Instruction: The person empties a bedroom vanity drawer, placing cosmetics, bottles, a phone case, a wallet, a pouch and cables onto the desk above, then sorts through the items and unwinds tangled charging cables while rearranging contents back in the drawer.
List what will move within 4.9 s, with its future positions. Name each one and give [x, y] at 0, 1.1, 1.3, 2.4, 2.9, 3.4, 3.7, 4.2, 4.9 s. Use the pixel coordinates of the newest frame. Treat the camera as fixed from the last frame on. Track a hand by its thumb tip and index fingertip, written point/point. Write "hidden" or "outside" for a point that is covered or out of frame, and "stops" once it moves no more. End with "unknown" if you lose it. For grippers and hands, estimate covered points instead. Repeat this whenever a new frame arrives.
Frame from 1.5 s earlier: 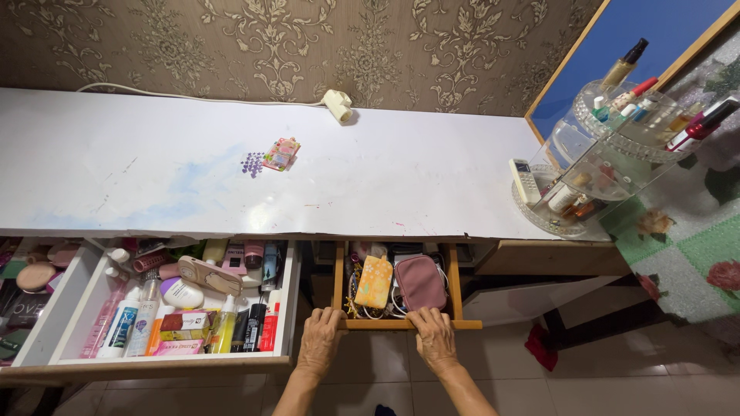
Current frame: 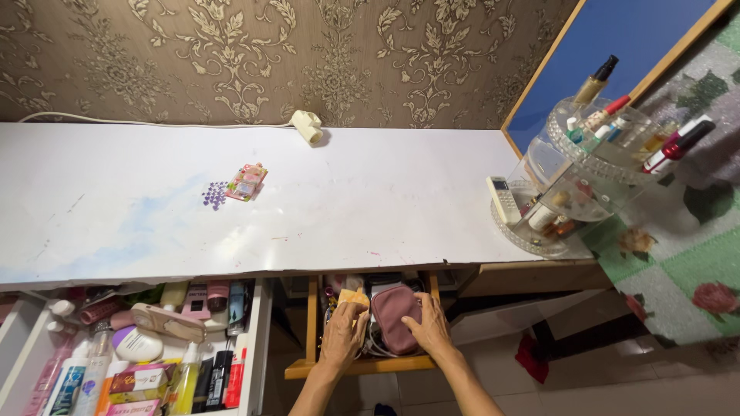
mauve zip pouch: [395, 317] [401, 243] [393, 237] [389, 195] stops
yellow patterned pouch: [353, 302] [352, 316] [352, 316] [352, 316] [348, 313] [361, 259] [359, 199] stops
white and black box: hidden [387, 302] [387, 302] [387, 302] [387, 302] [387, 302] [387, 302] [387, 302] [386, 287]
left hand: [367, 314]/[362, 309] [337, 243]/[338, 239] [329, 250]/[329, 239] [328, 247]/[321, 227] [321, 238]/[316, 218] [321, 237]/[316, 218] [321, 238]/[316, 220] [367, 292]/[360, 283] [368, 290]/[369, 286]
right hand: [404, 319]/[417, 294] [425, 237]/[426, 236] [426, 232]/[425, 226] [363, 276]/[365, 276] [356, 300]/[362, 291] [382, 248]/[382, 255] [401, 225]/[399, 223] [418, 232]/[416, 228] [421, 230]/[420, 222]

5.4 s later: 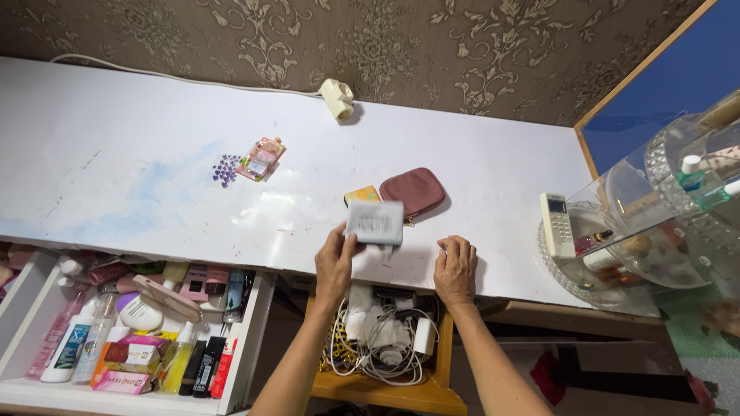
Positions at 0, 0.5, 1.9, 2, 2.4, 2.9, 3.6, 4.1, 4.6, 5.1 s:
white and black box: [376, 222] [378, 191] stops
black wallet: hidden hidden hidden hidden [389, 304] [371, 308] [364, 214] stops
crumpled white wrapper: [363, 314] [363, 314] [363, 314] [363, 314] [363, 314] [363, 314] [363, 314] [363, 314] [374, 313] [373, 285]
left hand: [352, 236]/[349, 221] [355, 265]/[361, 263] [379, 289]/[378, 289] [379, 288]/[379, 290] [364, 298]/[363, 298] [336, 285]/[349, 293] [340, 243]/[335, 230] [356, 302]/[346, 295] [367, 300]/[362, 302] [355, 271]/[353, 271]

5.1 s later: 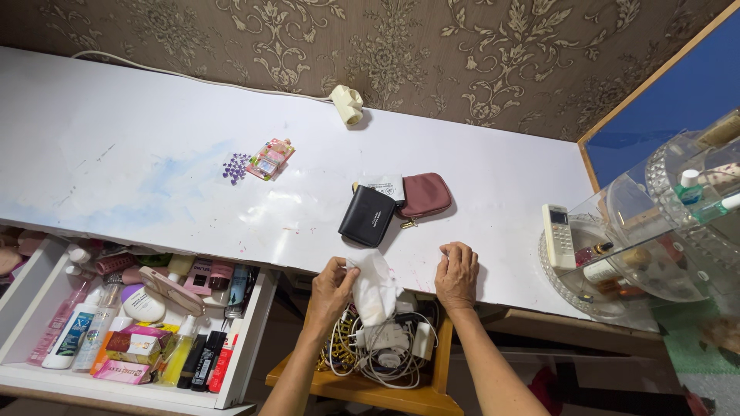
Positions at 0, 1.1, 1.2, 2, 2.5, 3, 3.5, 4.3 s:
crumpled white wrapper: [373, 287] [407, 169] stops
left hand: [356, 271]/[355, 270] [352, 190]/[349, 181] [352, 208]/[362, 204] [333, 301]/[338, 291] [345, 313]/[343, 308] [371, 322]/[375, 320] [371, 314]/[376, 317] [367, 328]/[372, 322]

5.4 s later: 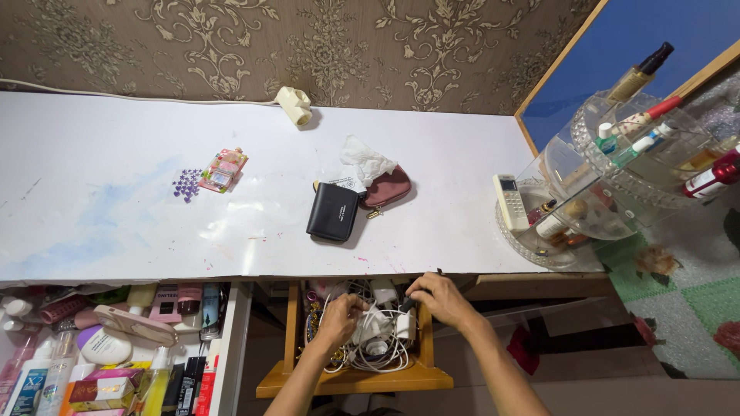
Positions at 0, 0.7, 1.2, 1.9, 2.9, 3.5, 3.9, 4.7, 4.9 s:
black-handled screwdriver: hidden [441, 217] [413, 172] stops
white charger with cable: [371, 325] [371, 325] [371, 325] [371, 325] [366, 319] [354, 305] [353, 305] [358, 284] [362, 278]
left hand: [357, 311]/[364, 310] [357, 267]/[364, 266] [354, 233]/[361, 233] [358, 291]/[360, 286] [367, 333]/[356, 319] [363, 310]/[354, 297] [356, 300]/[346, 290] [351, 284]/[336, 259] [350, 283]/[349, 273]
right hand: [413, 294]/[411, 293] [459, 226]/[452, 220] [423, 185]/[426, 182] [411, 255]/[407, 254] [398, 298]/[396, 300] [392, 314]/[387, 309] [385, 317]/[387, 321] [375, 260]/[376, 270] [377, 257]/[378, 264]

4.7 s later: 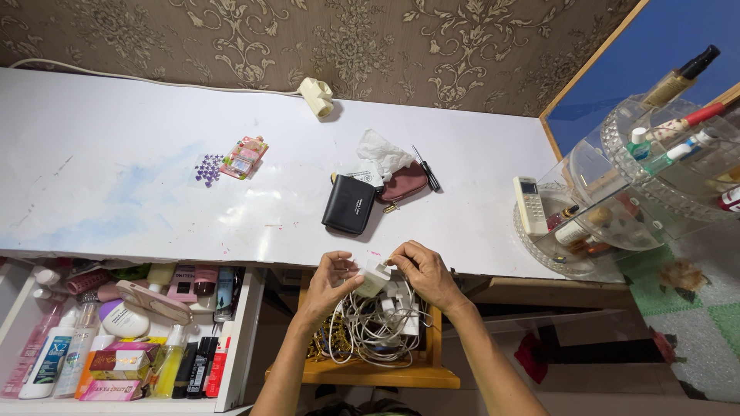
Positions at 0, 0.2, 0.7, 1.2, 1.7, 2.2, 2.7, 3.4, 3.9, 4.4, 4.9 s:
white charger with cable: [372, 278] [376, 273] [372, 254] [365, 248] [350, 243] [353, 246] [361, 244] [349, 209] [342, 173] [335, 229] [348, 230]
left hand: [365, 278]/[350, 252] [364, 277]/[363, 267] [373, 261]/[368, 237] [371, 247]/[369, 238] [352, 237]/[357, 230] [372, 250]/[366, 235] [379, 246]/[373, 229] [366, 211]/[360, 198] [359, 170]/[350, 155] [354, 231]/[350, 212] [366, 230]/[360, 217]
right hand: [390, 256]/[391, 265] [392, 253]/[393, 260] [390, 234]/[390, 241] [397, 262]/[388, 262] [408, 253]/[405, 268] [415, 204]/[404, 226] [407, 184]/[387, 190] [390, 298]/[382, 261] [373, 267]/[375, 266] [397, 205]/[392, 208] [405, 156]/[396, 143]

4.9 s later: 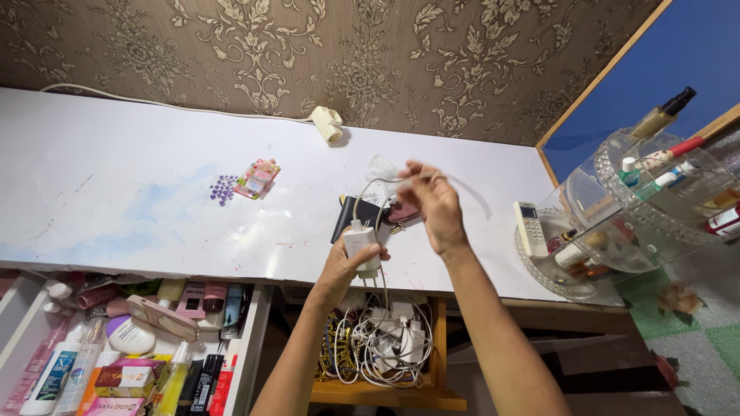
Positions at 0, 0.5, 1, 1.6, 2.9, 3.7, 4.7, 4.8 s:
white charger with cable: [362, 247] [349, 221] [342, 222] [332, 236] [410, 147] [399, 148] [404, 153] [404, 153]
left hand: [380, 247]/[372, 236] [367, 218]/[359, 209] [357, 219]/[354, 203] [342, 241]/[355, 217] [426, 137]/[412, 138] [404, 142]/[391, 140] [392, 169]/[401, 165] [385, 184]/[393, 181]
right hand: [417, 179]/[409, 167] [379, 281]/[375, 274] [409, 245]/[413, 243] [388, 236]/[391, 233] [432, 158]/[443, 144] [444, 142]/[440, 136] [432, 186]/[426, 180] [429, 204]/[423, 197]

